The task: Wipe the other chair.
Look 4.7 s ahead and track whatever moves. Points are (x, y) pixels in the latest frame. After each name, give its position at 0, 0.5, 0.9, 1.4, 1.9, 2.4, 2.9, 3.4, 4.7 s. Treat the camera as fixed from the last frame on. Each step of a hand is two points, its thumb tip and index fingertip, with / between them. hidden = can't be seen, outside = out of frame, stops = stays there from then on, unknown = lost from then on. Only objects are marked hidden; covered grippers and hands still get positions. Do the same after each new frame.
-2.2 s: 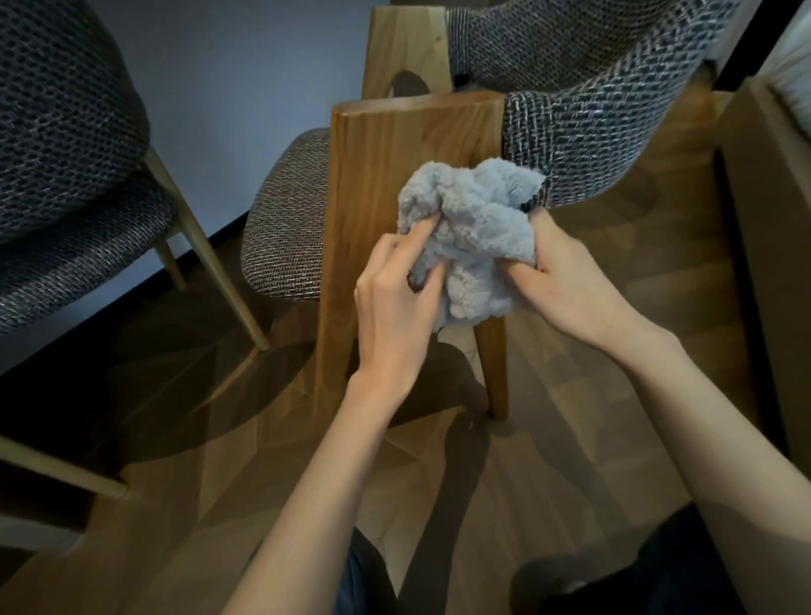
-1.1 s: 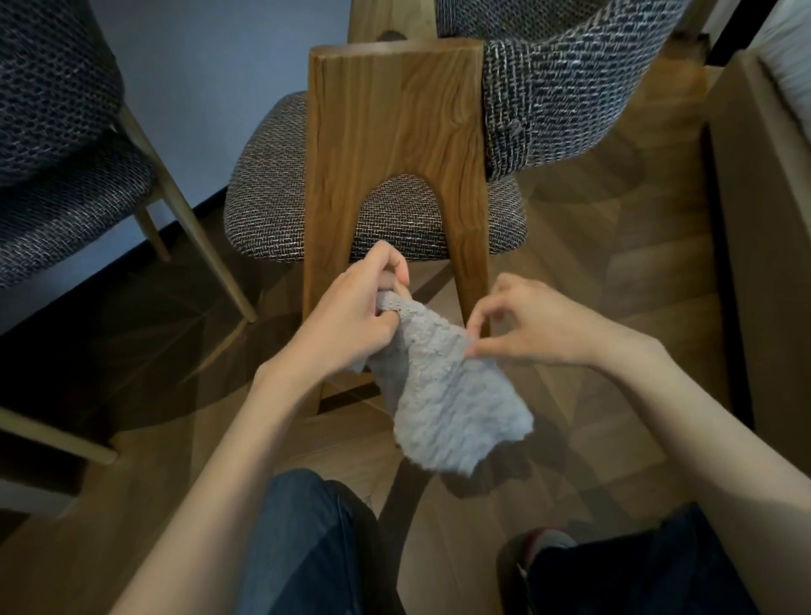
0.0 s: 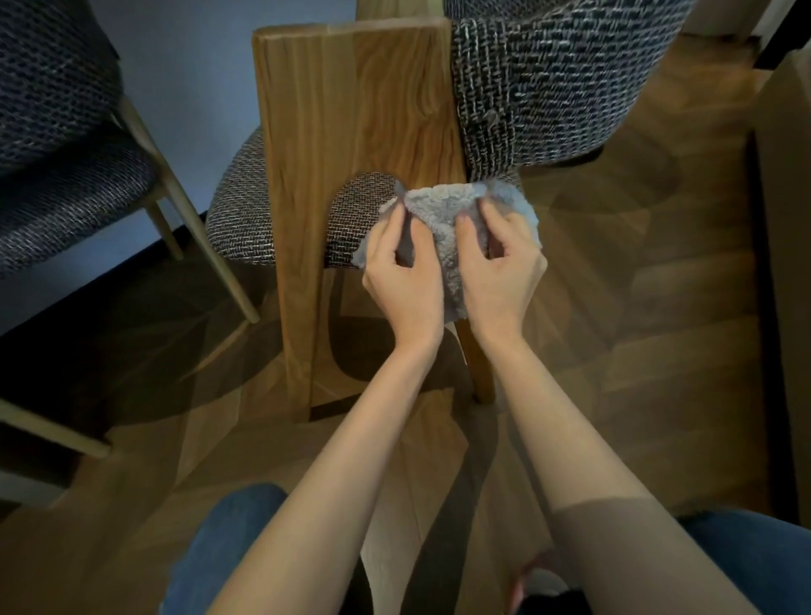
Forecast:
light grey cleaning cloth: (444, 226) (461, 276) (475, 340) (485, 390) (484, 361) (458, 234) (408, 178) (451, 208) hidden
left hand: (413, 223)/(399, 204) (443, 283)/(423, 260) (460, 343)/(452, 326) (477, 395)/(478, 388) (471, 360)/(479, 364) (429, 243)/(432, 232) (364, 197)/(362, 185) (406, 217)/(411, 205) outside
right hand: (469, 213)/(481, 196) (482, 289)/(494, 276) (489, 338)/(491, 318) (488, 388)/(488, 367) (491, 355)/(487, 353) (467, 213)/(480, 200) (400, 161)/(408, 163) (444, 208)/(444, 192) unknown

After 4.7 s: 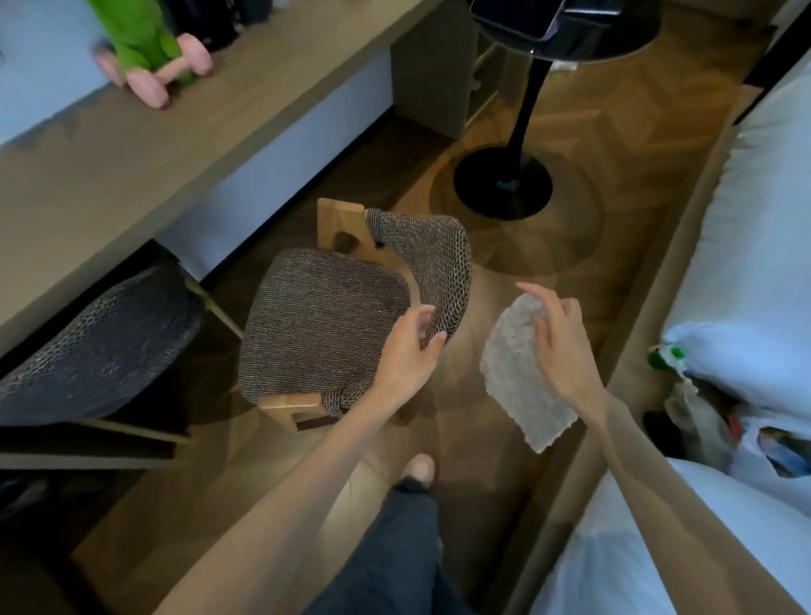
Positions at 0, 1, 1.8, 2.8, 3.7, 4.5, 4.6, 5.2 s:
light grey cleaning cloth: (522, 370) (507, 295) (425, 421) (499, 551) (425, 433) (409, 420) (426, 415) (482, 472)
woven grey armchair with wide wooden sides: (355, 317) (376, 295) (343, 394) (433, 493) (433, 493) (410, 452) stops
left hand: (443, 330)/(431, 303) (457, 305)/(438, 265) (389, 421)/(365, 408) (456, 552)/(464, 548) (396, 447)/(379, 452) (404, 437)/(379, 415) (421, 436)/(393, 416) (456, 458)/(459, 447)
right hand: (537, 314)/(521, 286) (470, 271)/(446, 255) (406, 388)/(397, 370) (491, 526)/(498, 517) (443, 392)/(443, 384) (414, 398)/(414, 391) (429, 403)/(431, 397) (478, 462)/(478, 427)

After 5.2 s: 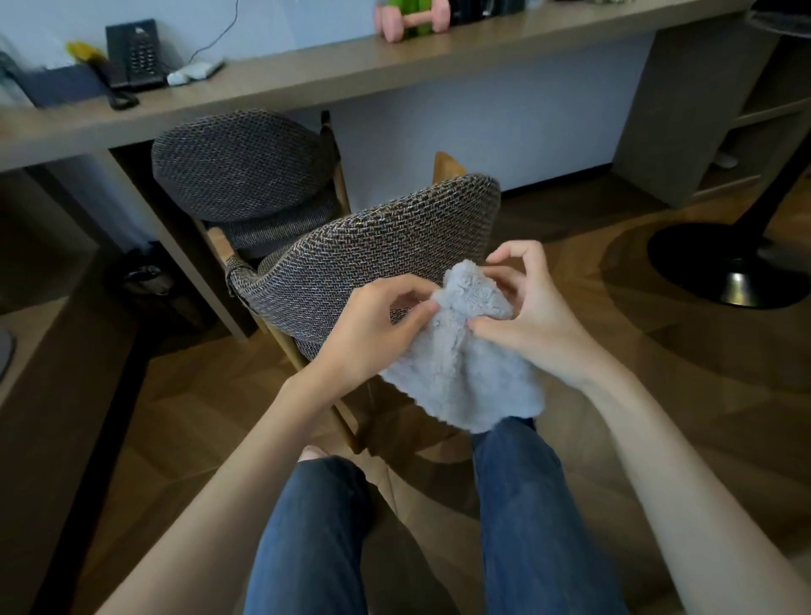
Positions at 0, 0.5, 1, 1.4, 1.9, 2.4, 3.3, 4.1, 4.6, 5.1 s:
light grey cleaning cloth: (461, 353) (499, 302) (472, 206) (477, 231) (481, 227) (474, 245) (458, 271) (447, 309) (449, 207) (434, 314)
woven grey armchair with wide wooden sides: (374, 273) (374, 273) (398, 266) (401, 264) (399, 263) (400, 264) (396, 267) (407, 263) (377, 272) (384, 260)
left hand: (434, 304)/(447, 293) (397, 245)/(402, 225) (444, 205)/(440, 170) (444, 202)/(432, 177) (443, 199)/(432, 175) (444, 198)/(433, 178) (439, 193)/(435, 173) (436, 193)/(435, 174) (413, 190)/(432, 175) (381, 198)/(398, 184)
right hand: (462, 326)/(488, 262) (526, 266)/(546, 252) (476, 195)/(483, 170) (483, 218)/(498, 202) (491, 211)/(503, 197) (501, 221)/(497, 217) (489, 244)/(488, 240) (467, 289)/(474, 286) (449, 199)/(469, 180) (458, 295)/(460, 292)

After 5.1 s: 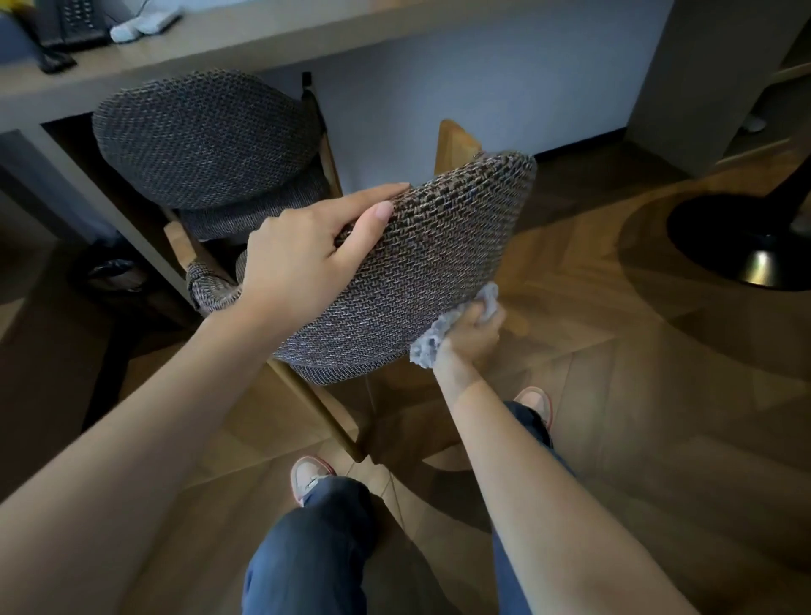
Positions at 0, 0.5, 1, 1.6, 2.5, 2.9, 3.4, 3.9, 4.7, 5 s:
light grey cleaning cloth: (446, 327) (464, 220) (421, 351) (428, 239) (392, 290) (417, 267) (428, 341) (347, 299) (322, 283) (356, 318)
woven grey armchair with wide wooden sides: (387, 279) (363, 284) (372, 285) (338, 295) (355, 286) (351, 294) (341, 296) (335, 300) (325, 304) (330, 291)
left hand: (380, 196)/(404, 173) (380, 198)/(396, 182) (380, 198)/(396, 181) (376, 190)/(386, 187) (372, 195)/(376, 193) (285, 228)/(321, 222) (287, 238)/(315, 225) (282, 252)/(302, 228) (275, 263)/(297, 240) (268, 264)/(291, 243)
right hand: (476, 305)/(478, 299) (466, 206)/(491, 185) (455, 328)/(461, 323) (408, 232)/(432, 207) (416, 265)/(442, 245) (395, 294)/(393, 266) (429, 366)/(409, 342) (369, 300)/(342, 283) (332, 283)/(308, 259) (357, 329)/(342, 319)

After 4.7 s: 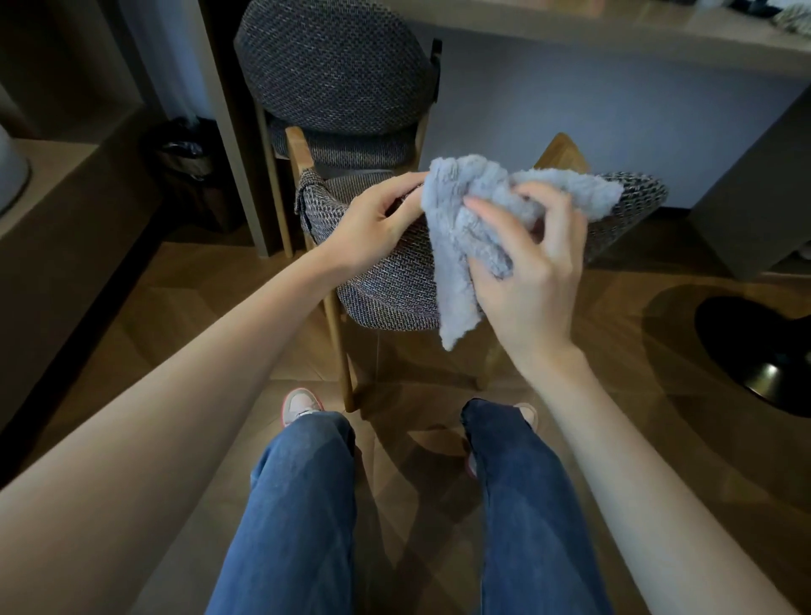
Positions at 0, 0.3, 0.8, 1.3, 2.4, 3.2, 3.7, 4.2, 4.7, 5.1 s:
light grey cleaning cloth: (479, 222) (464, 268) (442, 314) (446, 233) (425, 271) (421, 308) (384, 306) (388, 241) (376, 273) (344, 302)
woven grey armchair with wide wooden sides: (437, 247) (445, 238) (451, 241) (446, 242) (453, 244) stops
left hand: (428, 192)/(449, 181) (421, 192)/(438, 183) (420, 193)/(440, 183) (396, 201)/(422, 195) (397, 293)/(362, 200) (389, 321)/(398, 294) (355, 324)/(361, 288) (398, 221)/(352, 197) (361, 270)/(342, 260) (323, 292)/(306, 291)
right hand: (485, 226)/(480, 198) (459, 279)/(452, 265) (443, 339)/(424, 326) (442, 236)/(429, 214) (420, 310)/(456, 234) (431, 325)/(428, 298) (400, 318)/(395, 289) (488, 221)/(468, 175) (473, 215)/(458, 170) (468, 217)/(456, 173)

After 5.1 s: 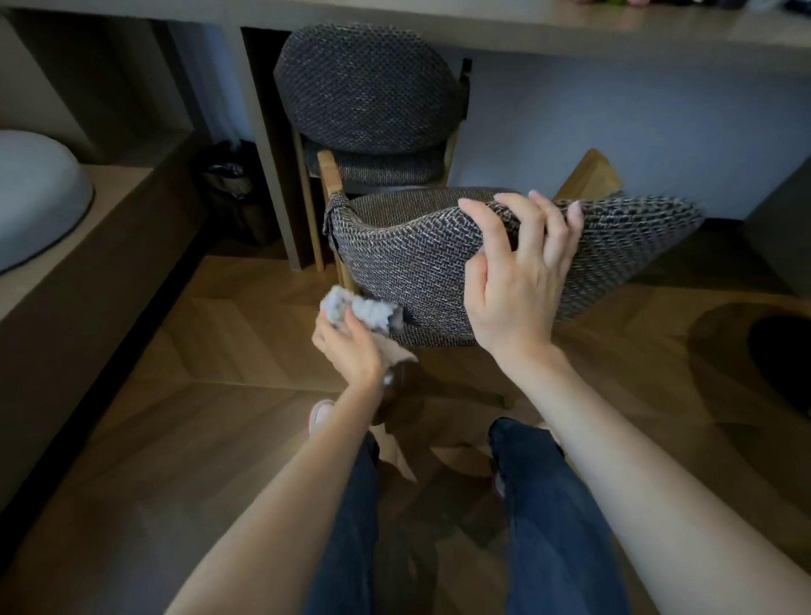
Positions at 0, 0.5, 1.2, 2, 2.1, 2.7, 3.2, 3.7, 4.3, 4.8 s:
light grey cleaning cloth: (367, 320) (351, 236) (339, 237) (379, 279) (380, 251) (419, 315) (494, 398) (587, 554) (518, 560) (417, 471)
woven grey armchair with wide wooden sides: (475, 266) (481, 261) (478, 260) (478, 263) (477, 265) (473, 266) (485, 316) stops
left hand: (347, 310)/(332, 308) (354, 236)/(344, 231) (320, 210)/(320, 206) (348, 250)/(346, 244) (370, 231)/(364, 221) (391, 299)/(373, 293) (469, 338)/(469, 317) (545, 473)/(571, 467) (503, 467)/(528, 464) (397, 421)/(421, 423)
right hand: (488, 242)/(477, 198) (479, 237)/(469, 196) (477, 240)/(470, 198) (478, 245)/(471, 193) (478, 246)/(470, 193) (483, 250)/(477, 190) (516, 444)/(514, 361) (573, 591)/(624, 549) (520, 580)/(549, 524) (408, 477)/(424, 435)

